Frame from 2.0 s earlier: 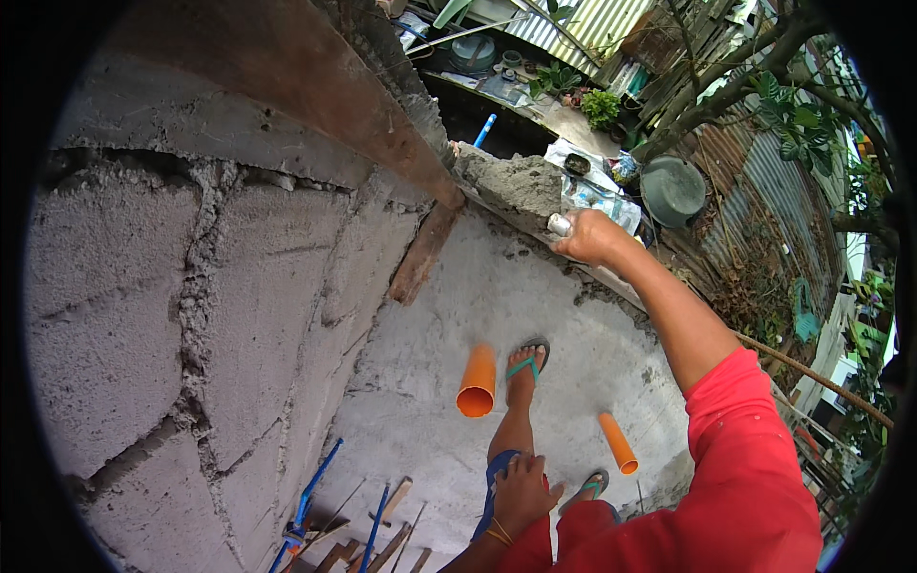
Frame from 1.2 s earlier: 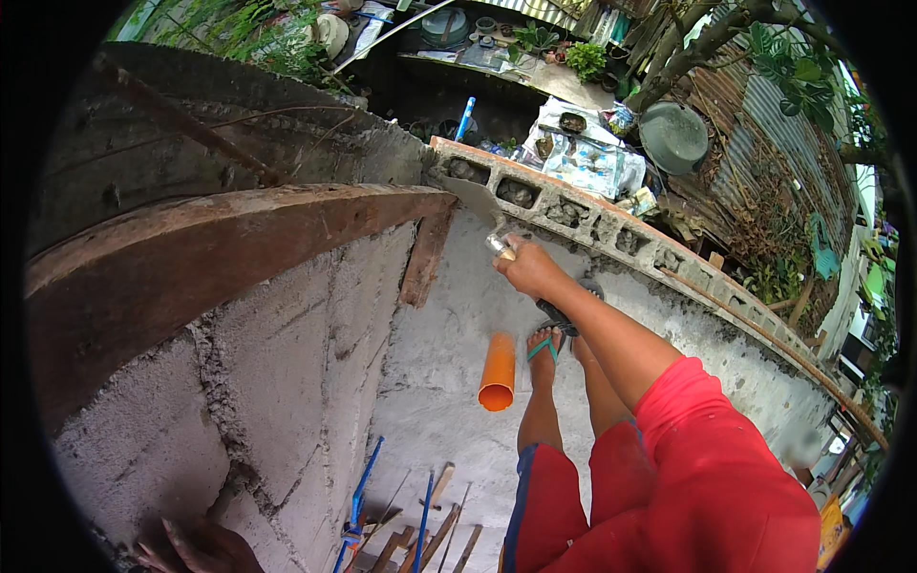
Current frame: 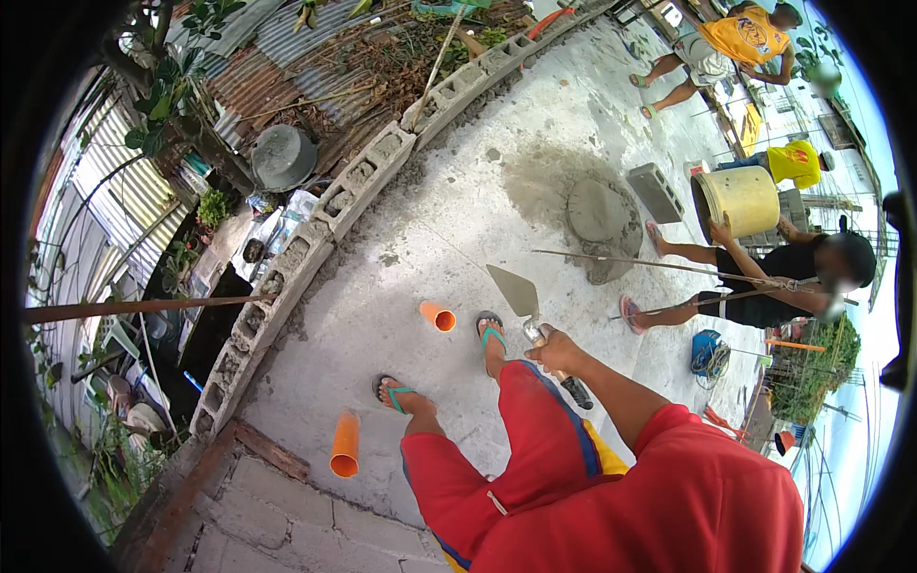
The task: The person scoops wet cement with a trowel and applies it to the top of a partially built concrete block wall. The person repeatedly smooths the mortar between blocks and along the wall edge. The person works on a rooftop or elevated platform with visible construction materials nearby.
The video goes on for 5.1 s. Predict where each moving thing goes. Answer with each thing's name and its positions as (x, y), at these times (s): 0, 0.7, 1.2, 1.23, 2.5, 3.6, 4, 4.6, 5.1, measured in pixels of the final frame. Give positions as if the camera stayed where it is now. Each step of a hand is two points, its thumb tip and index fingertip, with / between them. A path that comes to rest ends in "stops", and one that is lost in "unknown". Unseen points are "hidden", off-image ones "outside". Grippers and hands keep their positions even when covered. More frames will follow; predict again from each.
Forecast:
metal trowel with wooden handle: (533, 329) (603, 204) (606, 256) (605, 255) (583, 271) (578, 254) (568, 279) (608, 238) (504, 230)
left hand: outside (457, 366)/(438, 365) (446, 335)/(436, 340) (448, 328)/(439, 333) (476, 270)/(465, 275) (485, 255)/(476, 261) (465, 278)/(452, 285) (455, 339)/(444, 345) (421, 395)/(405, 395)
right hand: (529, 354)/(541, 337) (599, 209)/(606, 208) (602, 258)/(609, 257) (601, 257)/(608, 257) (586, 269)/(580, 281) (579, 252)/(574, 264) (567, 273)/(563, 285) (602, 238)/(604, 243) (506, 244)/(510, 229)

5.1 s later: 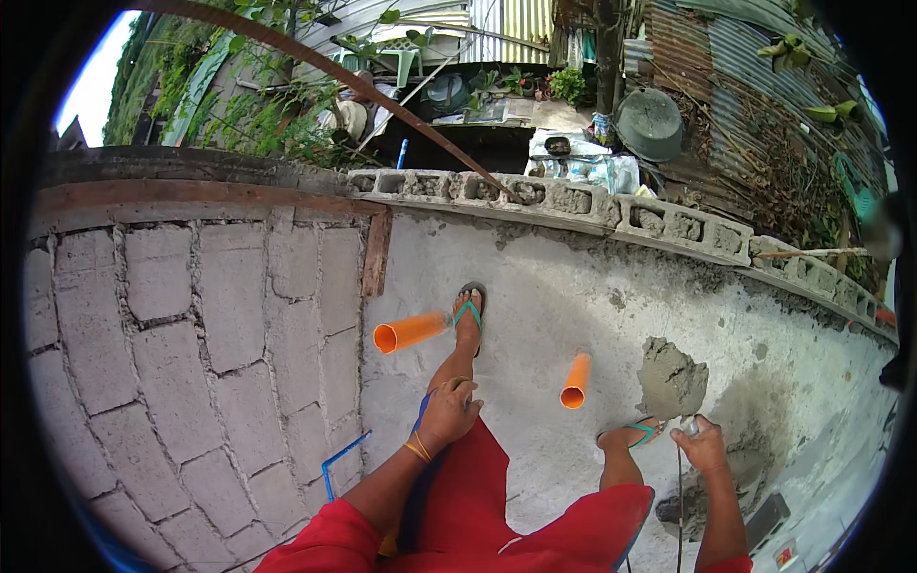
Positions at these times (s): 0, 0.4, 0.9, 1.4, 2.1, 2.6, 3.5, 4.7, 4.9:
metal trowel with wooden handle: (688, 424) (455, 257) (354, 180) (360, 193) (333, 183) (333, 178) (347, 206) (368, 207) (346, 204)
left hand: (480, 406)/(475, 388) (436, 387)/(426, 365) (416, 361)/(412, 345) (191, 302)/(186, 295) (135, 300)/(121, 292) (142, 274)/(125, 270) (143, 278)/(125, 268) (131, 341)/(114, 343) (133, 303)/(115, 302)
right hand: (673, 435)/(691, 427) (458, 276)/(484, 275) (374, 188)/(386, 175) (375, 202)/(388, 206) (354, 184)/(349, 205) (353, 178)/(351, 196) (368, 210)/(367, 230) (385, 212)/(385, 233) (359, 216)/(372, 228)

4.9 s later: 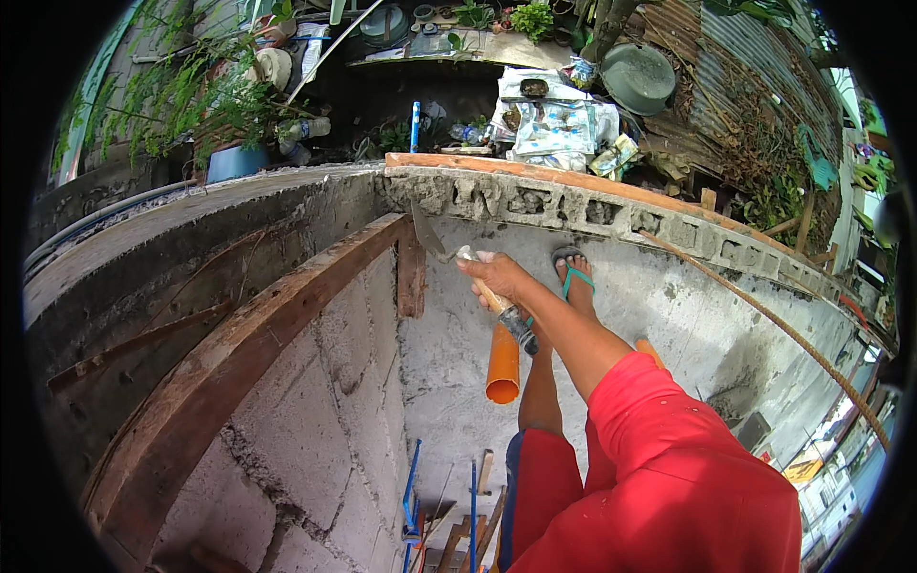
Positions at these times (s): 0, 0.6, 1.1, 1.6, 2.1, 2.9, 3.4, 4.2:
metal trowel with wooden handle: (464, 256) (513, 258) (584, 284) (619, 282) (609, 286) (583, 282) (603, 281) (603, 281)
left hand: (170, 541)/(153, 562) (167, 541)/(155, 559) (161, 528)/(142, 545) (185, 531)/(151, 546) (166, 514)/(139, 532) (167, 521)/(137, 548) (194, 545)/(159, 567) (479, 453)/(461, 428)
right hand: (467, 263)/(471, 268) (518, 261)/(517, 273) (592, 287)/(584, 299) (623, 290)/(619, 300) (624, 287)/(620, 298) (611, 306)/(611, 290) (534, 263)/(535, 254) (440, 214)/(431, 209)

